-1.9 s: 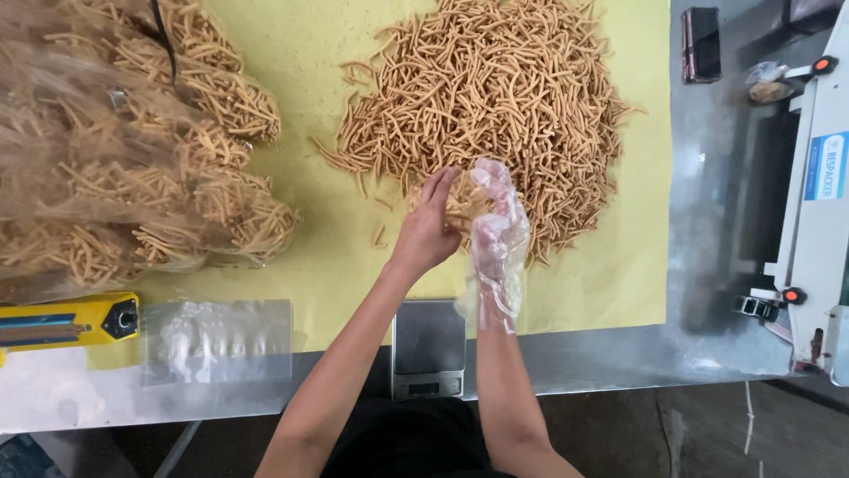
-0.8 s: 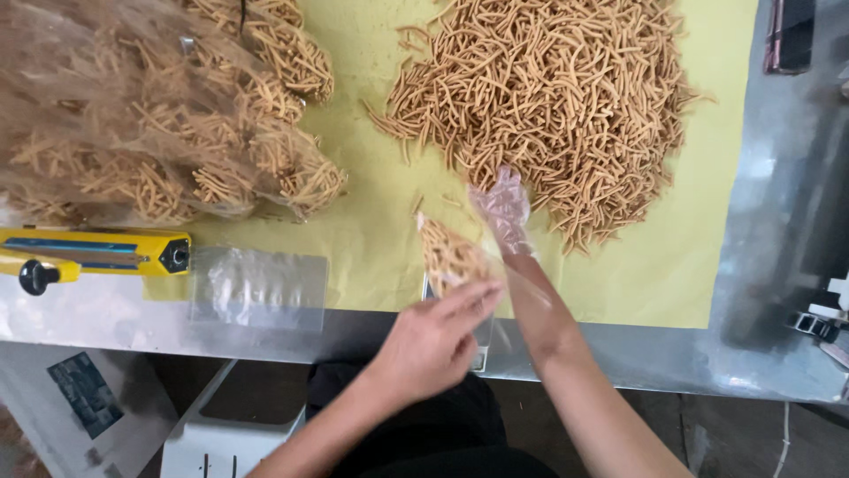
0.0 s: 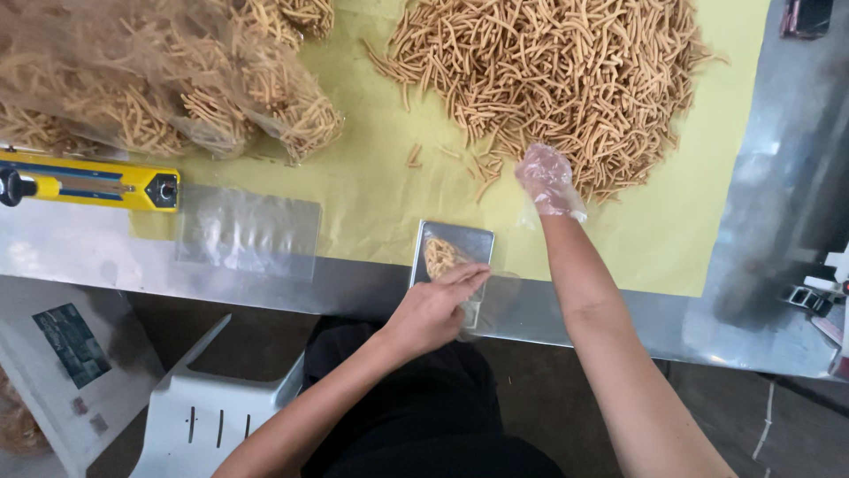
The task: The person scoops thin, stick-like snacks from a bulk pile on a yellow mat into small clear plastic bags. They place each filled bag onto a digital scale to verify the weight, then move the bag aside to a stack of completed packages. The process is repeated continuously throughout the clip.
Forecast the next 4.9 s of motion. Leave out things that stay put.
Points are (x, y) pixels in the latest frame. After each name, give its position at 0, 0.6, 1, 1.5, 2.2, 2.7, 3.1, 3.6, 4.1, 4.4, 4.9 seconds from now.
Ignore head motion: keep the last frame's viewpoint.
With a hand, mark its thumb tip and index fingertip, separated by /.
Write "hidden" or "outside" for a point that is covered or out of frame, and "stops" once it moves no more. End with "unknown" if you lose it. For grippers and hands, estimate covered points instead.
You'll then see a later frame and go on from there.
small clear plastic snack bag: (451, 263) (457, 261) (461, 276) (446, 270) (434, 251) (427, 258) (416, 272) (425, 271) (425, 271) (440, 246) (402, 70)
left hand: (454, 309)/(486, 273) (462, 296)/(476, 273) (446, 281)/(463, 261) (410, 266)/(422, 246) (439, 272)/(465, 236) (434, 287)/(457, 259) (397, 271)/(416, 247) (416, 272)/(435, 251) (470, 293)/(475, 284) (449, 272)/(470, 252) (388, 43)/(423, 7)
right hand: (524, 158)/(531, 158) (523, 172)/(541, 180) (541, 199)/(546, 194) (547, 207)/(560, 206) (515, 236)/(520, 228) (458, 273)/(464, 264) (469, 286)/(463, 270) (610, 200)/(611, 198) (622, 285)/(633, 284) (594, 255)/(606, 251) (534, 198)/(539, 196)

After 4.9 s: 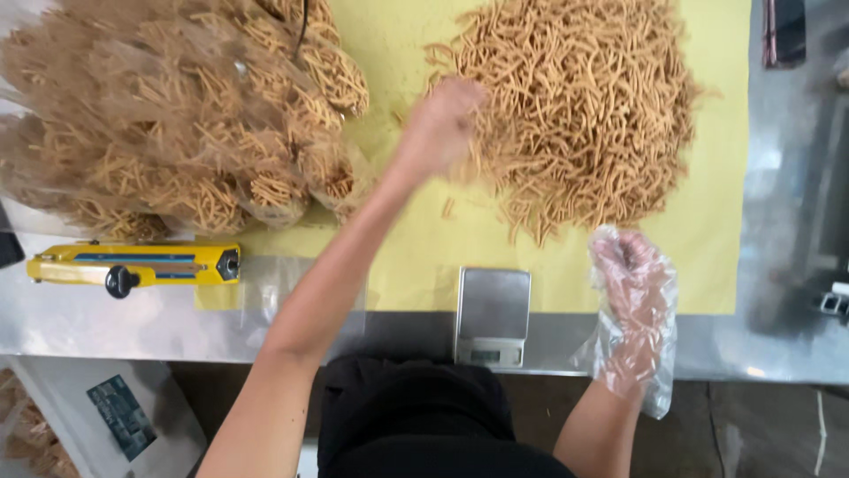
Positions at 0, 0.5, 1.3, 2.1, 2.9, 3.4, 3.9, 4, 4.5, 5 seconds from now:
small clear plastic snack bag: (475, 149) (350, 23) (354, 14) stops
small clear plastic snack bag: hidden hidden (303, 277) (309, 295) (294, 287) (252, 327) (200, 376) (278, 310) (436, 84) (455, 117)
left hand: (457, 126)/(487, 96) outside (356, 307)/(345, 302) (345, 296)/(339, 285) (331, 320)/(331, 293) (217, 399)/(222, 365) (230, 393)/(216, 360) (293, 348)/(285, 316) (449, 132)/(458, 95) (455, 142)/(461, 108)
right hand: (597, 247)/(600, 245) (579, 224)/(583, 223) (490, 167)/(501, 160) outside (449, 125)/(437, 107) (438, 143)/(433, 125) (489, 170)/(455, 169) (476, 189)/(441, 188) (476, 137)/(456, 119) (547, 143)/(533, 122)

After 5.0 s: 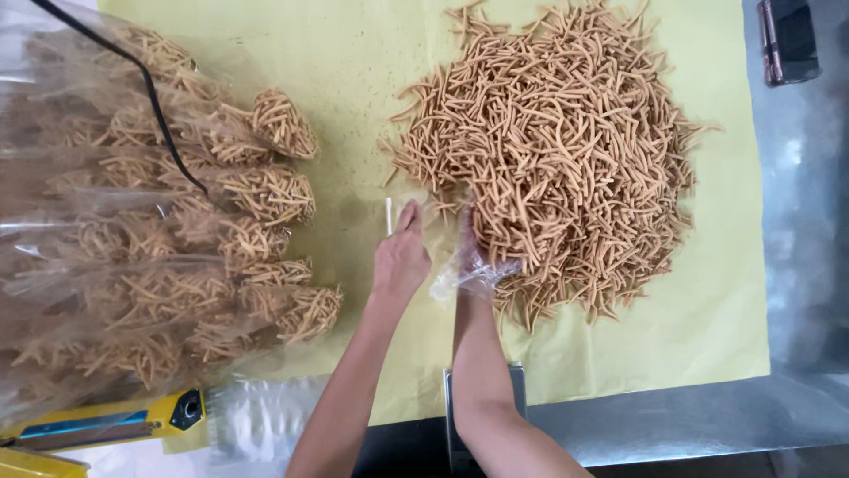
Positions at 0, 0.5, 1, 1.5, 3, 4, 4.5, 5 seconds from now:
small clear plastic snack bag: (409, 219) (423, 234) (439, 248) (430, 242) (431, 258) (416, 388) (469, 442) (483, 427)
handful of snack sticks: (504, 228) (512, 252) (467, 254) hidden hidden hidden hidden hidden
left hand: (413, 247)/(414, 207) (439, 254)/(447, 225) (469, 269)/(452, 210) (449, 269)/(423, 214) (439, 293)/(428, 230) (427, 436)/(439, 382) outside/(498, 436) outside/(492, 430)
right hand: (522, 223)/(502, 198) (562, 257)/(533, 228) (505, 276)/(501, 235) (552, 299)/(526, 281) (525, 237)/(522, 218) (554, 360)/(559, 354) (562, 372)/(565, 361) (557, 360)/(563, 349)

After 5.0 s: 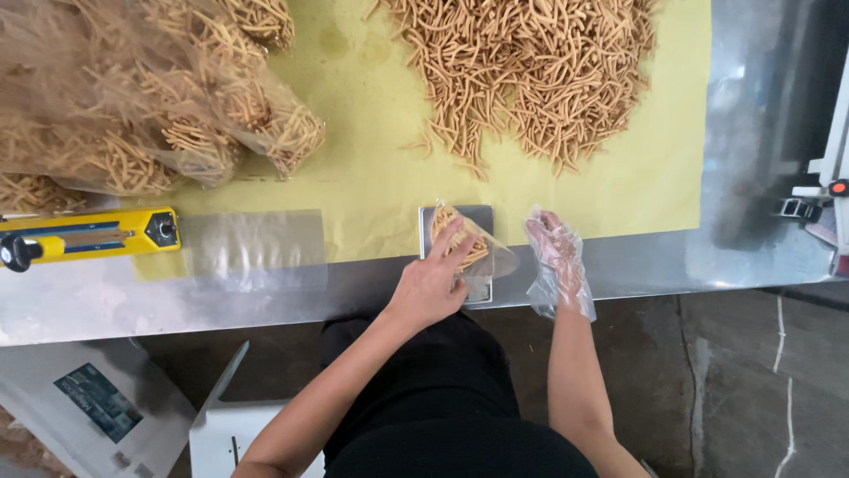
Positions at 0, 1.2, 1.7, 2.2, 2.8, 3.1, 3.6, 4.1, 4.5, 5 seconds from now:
small clear plastic snack bag: (462, 242) (431, 236) stops
left hand: (458, 285)/(470, 239) (377, 282)/(386, 251) (364, 279)/(370, 245) (359, 277)/(361, 243) (363, 282)/(365, 245) (377, 275)/(383, 239) (384, 284)/(391, 247) (368, 277)/(374, 240) (367, 276)/(374, 239) (414, 270)/(420, 234)
right hand: (530, 224)/(536, 219) (427, 246)/(429, 227) (460, 241)/(469, 233) (540, 170)/(537, 154) (552, 185)/(563, 170) (508, 252)/(483, 244) (433, 238)/(444, 226) (434, 241)/(446, 230) (506, 266)/(508, 239) (560, 79)/(572, 64)

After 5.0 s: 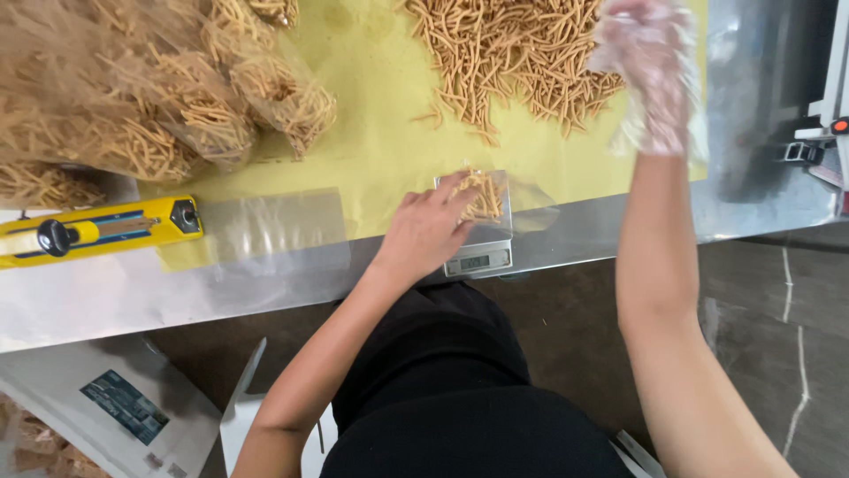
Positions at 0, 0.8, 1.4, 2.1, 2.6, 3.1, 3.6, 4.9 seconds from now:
small clear plastic snack bag: (484, 198) (492, 154) (268, 10) (283, 30) stops
small clear plastic snack bag: hidden hidden hidden (277, 214) (264, 218) (261, 227) (231, 233) (433, 25)
left hand: (469, 226)/(474, 190) (488, 139)/(488, 117) outside (328, 236)/(323, 232) (284, 228)/(279, 225) (286, 229)/(283, 217) (268, 196)/(257, 192) (442, 74)/(445, 48)
right hand: (601, 27)/(609, 13) (671, 169)/(678, 166) (602, 162)/(606, 155) (426, 172)/(397, 153) (353, 120)/(371, 91) (331, 155)/(333, 114) (358, 158)/(355, 120) (581, 96)/(560, 84)

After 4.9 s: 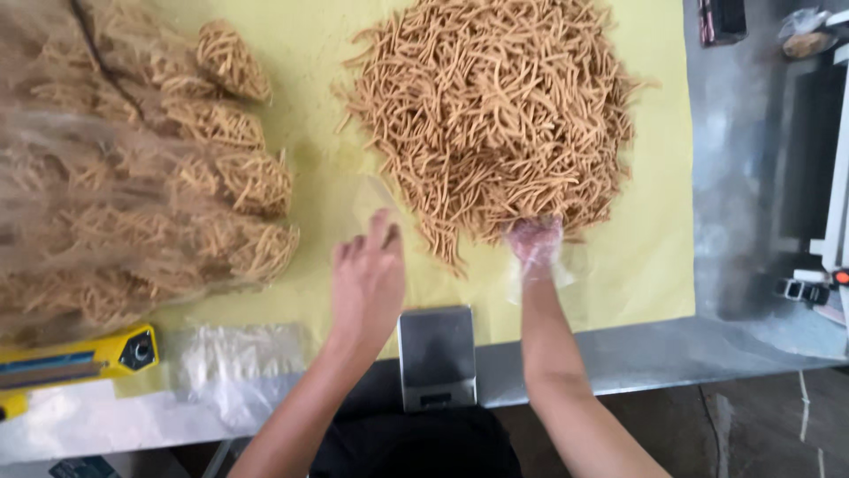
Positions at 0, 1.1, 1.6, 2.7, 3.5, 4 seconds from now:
small clear plastic snack bag: (377, 212) (407, 198) (414, 189) (422, 190) (418, 180) (417, 193)
left hand: (385, 259)/(389, 233) (452, 228)/(440, 173) (424, 204)/(392, 148) (445, 215)/(440, 155) (415, 216)/(401, 138) (414, 228)/(412, 158)
right hand: (553, 213)/(533, 198) (500, 191)/(494, 169) (544, 255)/(517, 253) (587, 161)/(571, 132) (448, 260)/(411, 264) (511, 154)/(488, 143)

